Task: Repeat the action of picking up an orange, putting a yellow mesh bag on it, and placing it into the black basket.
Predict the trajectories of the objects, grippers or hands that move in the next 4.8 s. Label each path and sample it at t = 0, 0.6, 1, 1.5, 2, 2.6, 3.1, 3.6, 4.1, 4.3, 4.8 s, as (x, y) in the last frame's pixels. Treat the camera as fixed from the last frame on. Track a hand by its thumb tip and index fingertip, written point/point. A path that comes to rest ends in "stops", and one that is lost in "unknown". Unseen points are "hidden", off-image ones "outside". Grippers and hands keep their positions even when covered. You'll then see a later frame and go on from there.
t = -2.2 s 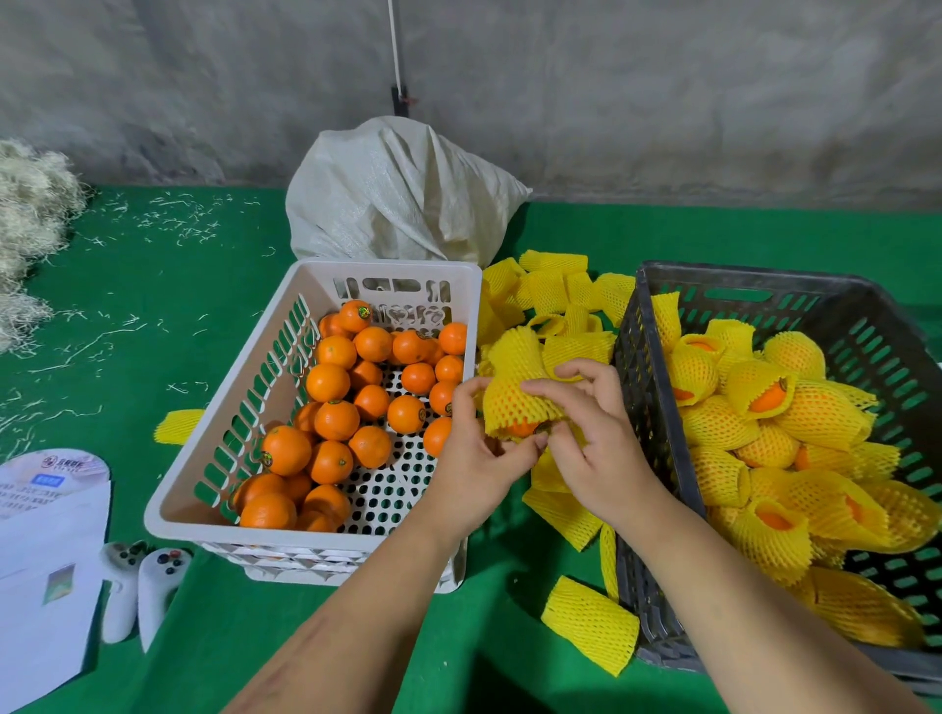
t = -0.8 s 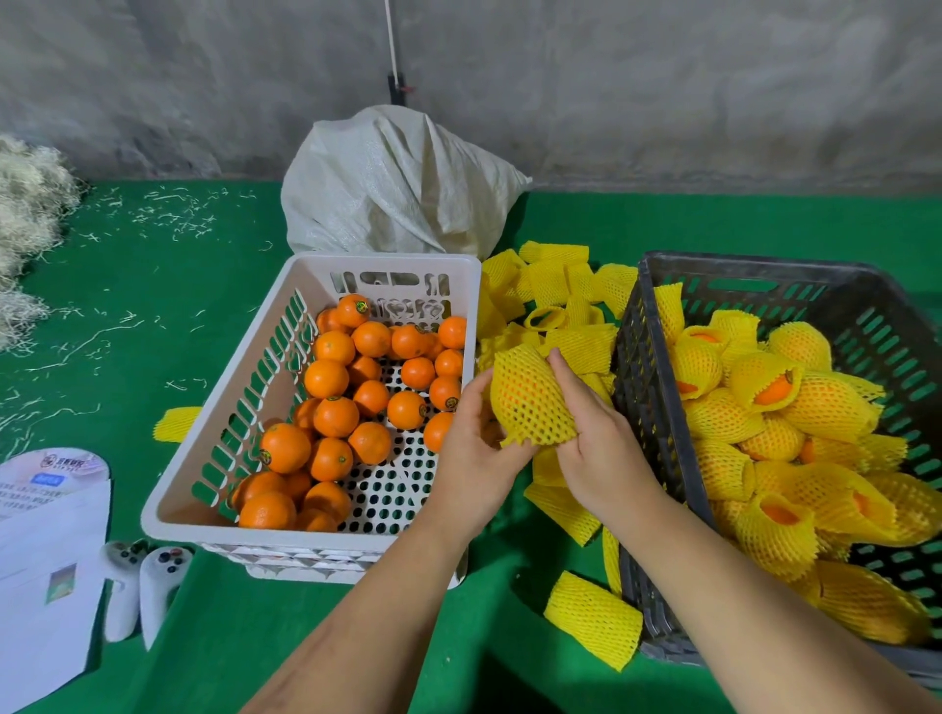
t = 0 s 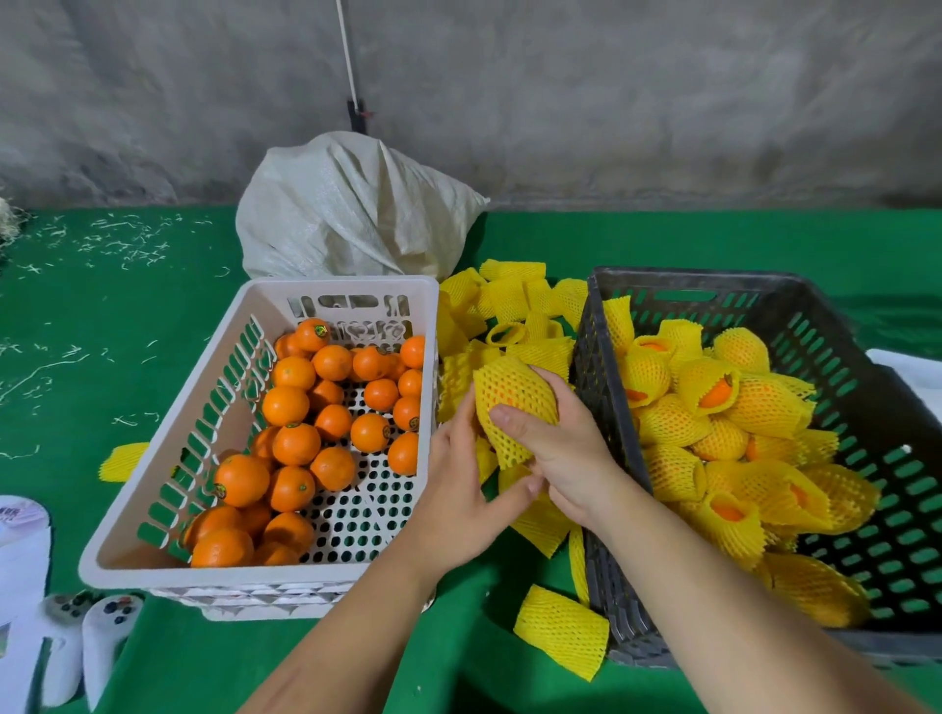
orange in yellow mesh sleeve: (514, 405) (698, 329) stops
orange: (405, 453) (405, 453) (405, 453) (405, 453) (423, 436) (451, 409) (471, 427) (477, 435) (481, 432) (486, 425) (485, 434)
yellow mesh sleeve: hidden hidden hidden hidden (512, 429) (490, 394) (488, 388) (488, 389) (491, 384) (519, 386) (517, 393)
left hand: (539, 473)/(481, 384) (480, 436)/(477, 402) (469, 426)/(475, 407) (387, 418)/(408, 393) (406, 474)/(415, 426) (451, 406)/(448, 377) (472, 411)/(477, 408) (478, 419)/(479, 405) (479, 414)/(489, 397) (486, 412)/(483, 383) (480, 416)/(485, 399)
right hand: (489, 407)/(517, 362) (627, 374)/(655, 343) (602, 310)/(611, 290) (505, 474)/(508, 441) (511, 481)/(519, 456) (501, 419)/(476, 377) (509, 423)/(490, 372) (498, 383)/(508, 413) (509, 401)/(495, 404) (542, 380)/(533, 373) (521, 411)/(528, 385)

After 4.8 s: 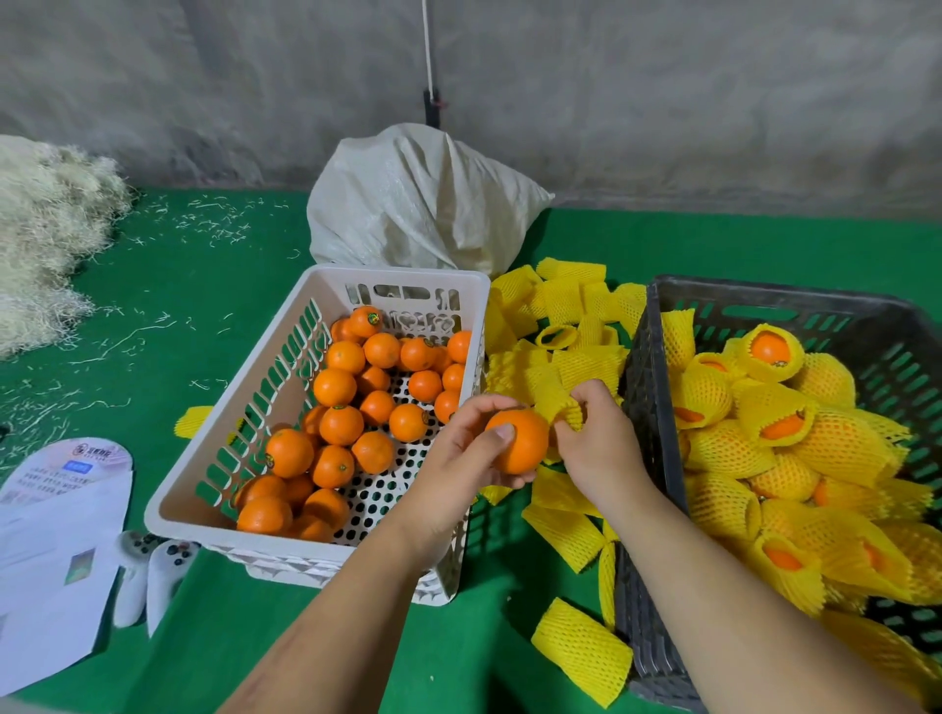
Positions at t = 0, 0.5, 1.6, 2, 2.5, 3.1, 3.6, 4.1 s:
orange: (517, 440) (533, 468) (502, 424) (500, 419) (528, 435) (523, 417) (512, 414) (510, 412)
yellow mesh sleeve: (556, 400) (547, 414) (523, 389) (511, 372) (536, 381) (518, 381) stops
left hand: (512, 422)/(520, 405) (533, 451)/(548, 420) (510, 419)/(494, 384) (504, 417)/(487, 392) (544, 463)/(515, 392) (538, 437)/(505, 385) (524, 423)/(499, 393) (532, 424)/(500, 385)
right hand: (558, 420)/(568, 394) (547, 430)/(557, 419) (550, 405)/(533, 388) (542, 415)/(541, 401) (550, 406)/(539, 393) (556, 396)/(542, 379) (543, 393)/(544, 367) (539, 408)/(536, 391)

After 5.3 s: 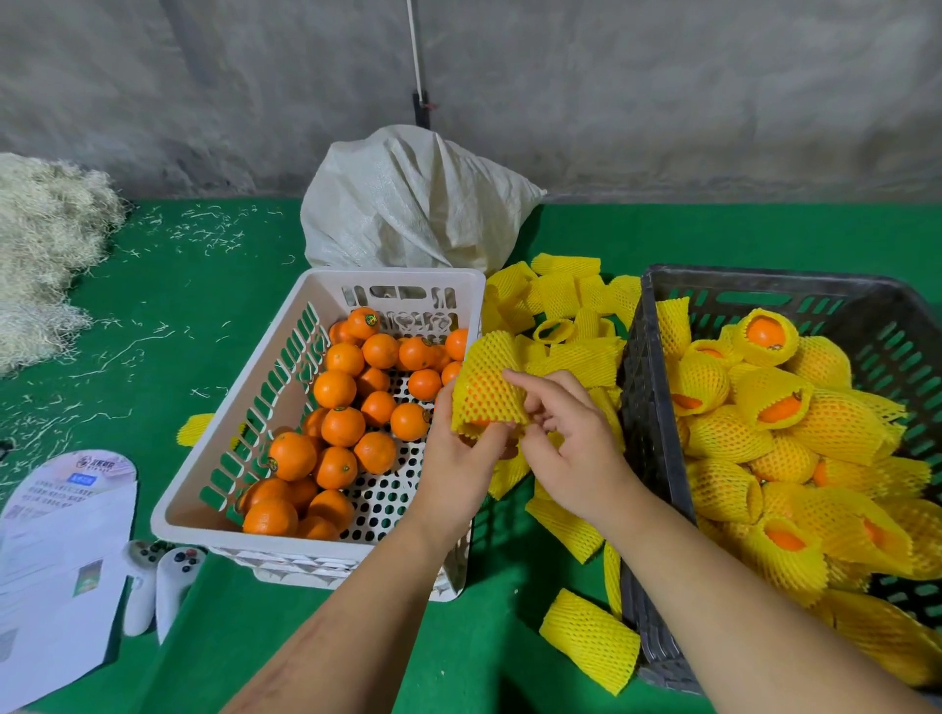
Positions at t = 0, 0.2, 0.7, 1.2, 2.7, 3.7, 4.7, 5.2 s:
orange: (489, 403) (488, 400) (489, 397) (537, 426) (805, 357) stops
yellow mesh sleeve: (489, 381) (488, 380) (489, 388) (536, 418) (810, 356) stops
orange: (377, 452) (377, 452) (377, 452) (377, 452) hidden hidden (497, 401) (469, 401)
yellow mesh sleeve: hidden hidden hidden (569, 487) (569, 487) hidden (540, 393) (516, 416)
yellow mesh sleeve: (565, 526) (565, 526) (565, 526) (565, 526) (565, 526) (559, 508) (552, 445) (598, 539)
left hand: (505, 416)/(487, 371) (503, 410)/(481, 374) (505, 413)/(483, 377) (544, 457)/(519, 394) (411, 465)/(411, 403) (418, 449)/(398, 425) (513, 405)/(483, 367) (460, 394)/(460, 370)
right hand: (526, 421)/(505, 372) (525, 394)/(517, 369) (532, 403)/(522, 383) (518, 396)/(531, 367) (521, 467)/(518, 442) (568, 540)/(561, 517) (539, 392)/(533, 387) (511, 436)/(493, 409)

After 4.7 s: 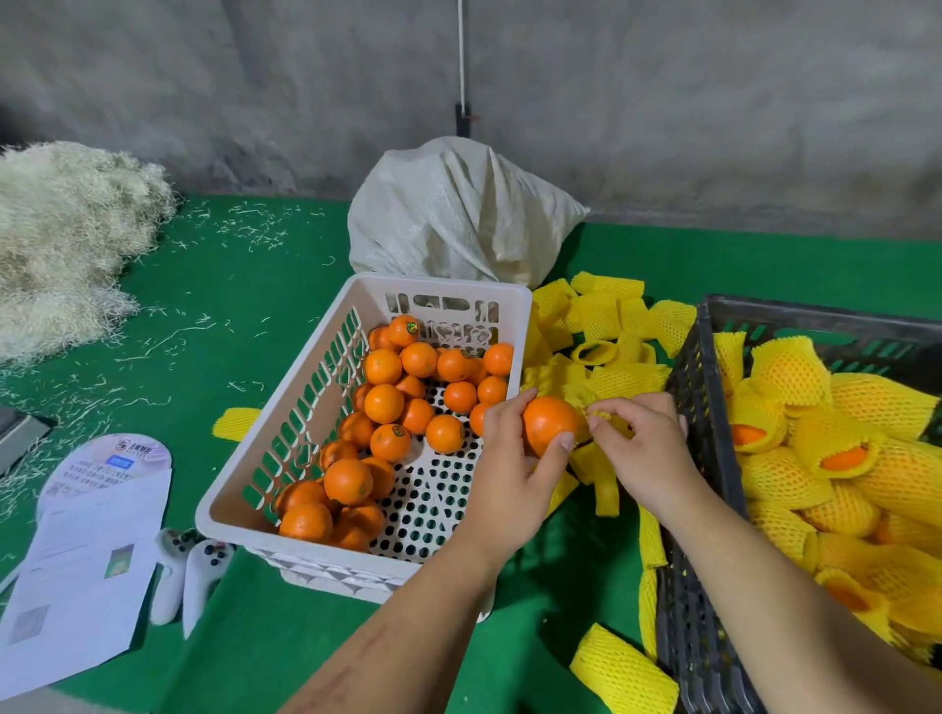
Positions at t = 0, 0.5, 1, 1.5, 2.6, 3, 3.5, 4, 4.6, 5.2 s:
orange: (552, 425) (523, 423) (535, 413) (558, 428) (558, 434) (544, 420) (534, 411) (551, 411) (556, 418) (555, 404)
yellow mesh sleeve: (592, 420) (567, 441) (580, 419) (598, 413) (574, 378) (574, 368) (550, 360) (569, 377) (558, 379) (561, 376)
yellow mesh sleeve: (601, 474) (643, 579) stops
left hand: (568, 431)/(536, 388) (514, 415)/(513, 389) (536, 404)/(519, 374) (564, 419)/(555, 394) (590, 445)/(560, 392) (570, 436)/(533, 376) (548, 399)/(525, 394) (577, 421)/(549, 388) (581, 439)/(539, 377) (571, 425)/(534, 376)
right hand: (590, 418)/(583, 412) (559, 461)/(542, 432) (583, 419)/(566, 418) (594, 414)/(599, 398) (597, 416)/(592, 408) (577, 416)/(564, 394) (576, 419)/(572, 390) (597, 398)/(591, 394) (600, 414)/(586, 386) (592, 415)/(593, 388)

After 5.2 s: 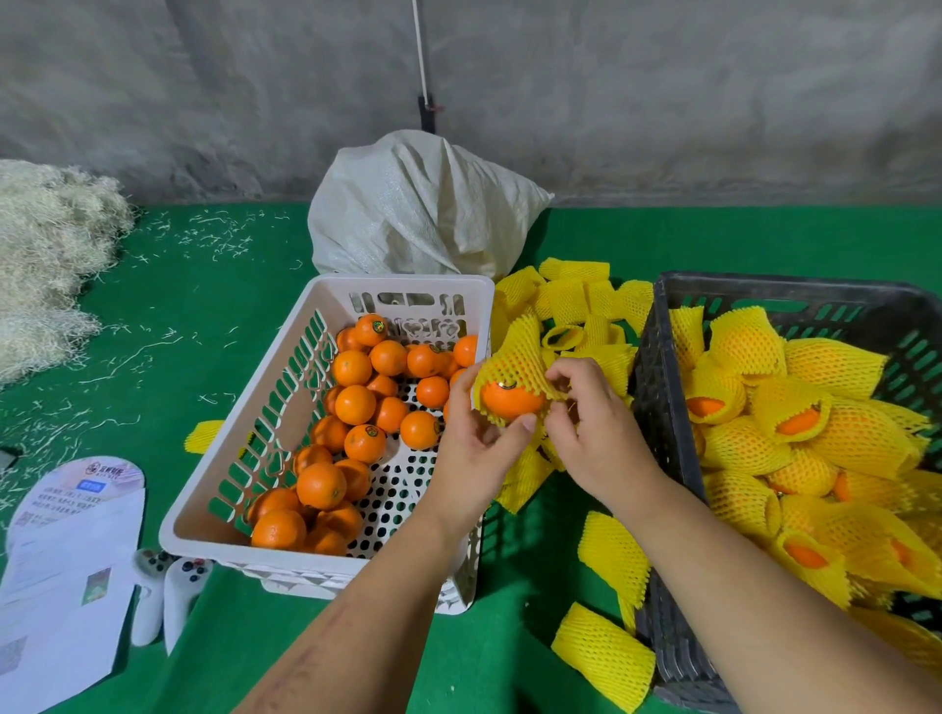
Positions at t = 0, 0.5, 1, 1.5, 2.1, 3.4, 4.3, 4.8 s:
orange: (512, 392) (498, 394) (495, 387) (526, 390) (593, 355) (752, 350) stops
yellow mesh sleeve: (517, 364) (507, 376) (501, 379) (526, 384) (593, 351) (752, 347) stops
orange: hidden hidden hidden hidden hidden hidden (376, 334) (349, 330)
left hand: (529, 412)/(492, 366) (518, 412)/(474, 370) (515, 416)/(474, 373) (522, 432)/(495, 381) (543, 446)/(507, 372) (437, 408)/(436, 368) (389, 409)/(380, 361) (377, 344)/(366, 327)
right hand: (550, 400)/(549, 373) (531, 420)/(540, 389) (537, 425)/(529, 415) (506, 413)/(542, 377) (559, 398)/(622, 340) (445, 403)/(439, 362) (391, 421)/(402, 403) (414, 337)/(425, 323)

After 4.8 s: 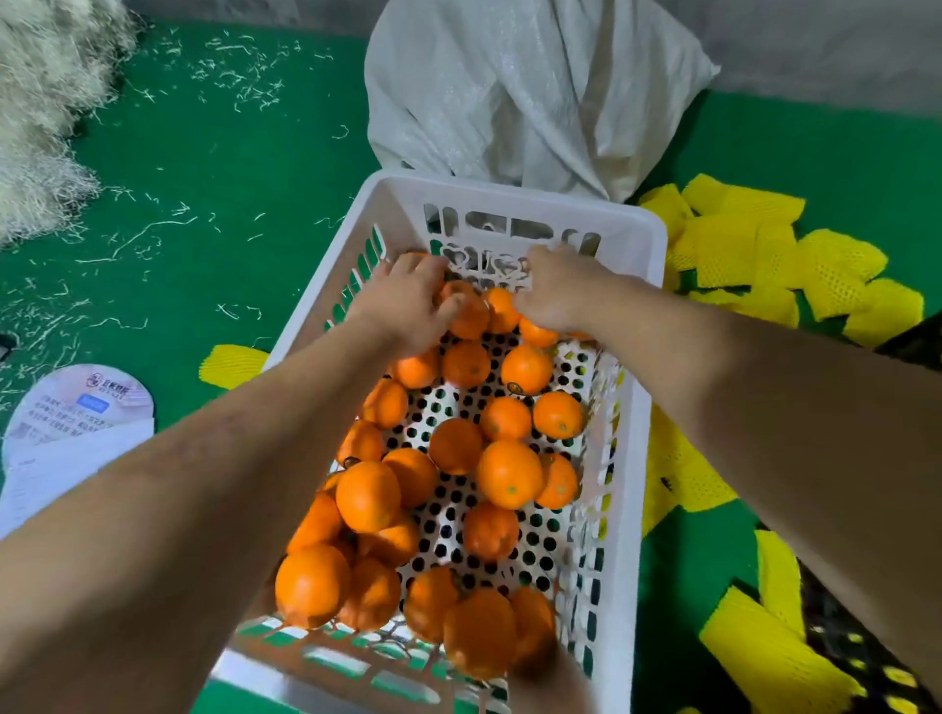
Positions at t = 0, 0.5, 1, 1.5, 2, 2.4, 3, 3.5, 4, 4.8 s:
yellow mesh sleeve: (788, 704) (788, 704) (788, 704) (788, 704) (788, 704) (788, 704) (753, 664) (815, 596) (808, 555) (821, 598)
orange: (509, 473) (509, 473) (509, 473) (502, 496) (492, 503) (508, 460) (666, 513) (680, 514) (748, 565) (695, 555)
orange: (578, 330) (566, 342) (553, 355) (539, 369) (565, 395) stops
orange: (465, 314) (485, 356) (496, 381) (471, 423) stops
orange: (499, 309) (491, 326) (485, 340) stops
orange: (419, 265) (423, 322) (436, 338) stops
left hand: (461, 296)/(445, 262) (492, 380)/(473, 344) (503, 409)/(490, 362) (492, 526)/(479, 460) (511, 543)/(485, 494) (553, 501)/(521, 435) (768, 573)/(697, 476) (769, 564)/(723, 474) (830, 619)/(796, 554) (810, 602)/(717, 530)
right hand: (518, 294)/(531, 268) (515, 357)/(524, 297) (542, 411)/(552, 336) (562, 415)/(565, 345) (641, 595)/(632, 480) (698, 672)/(675, 590) (758, 615)/(734, 586) (820, 630)/(813, 496) (829, 526)/(822, 525) (809, 587)/(826, 584)

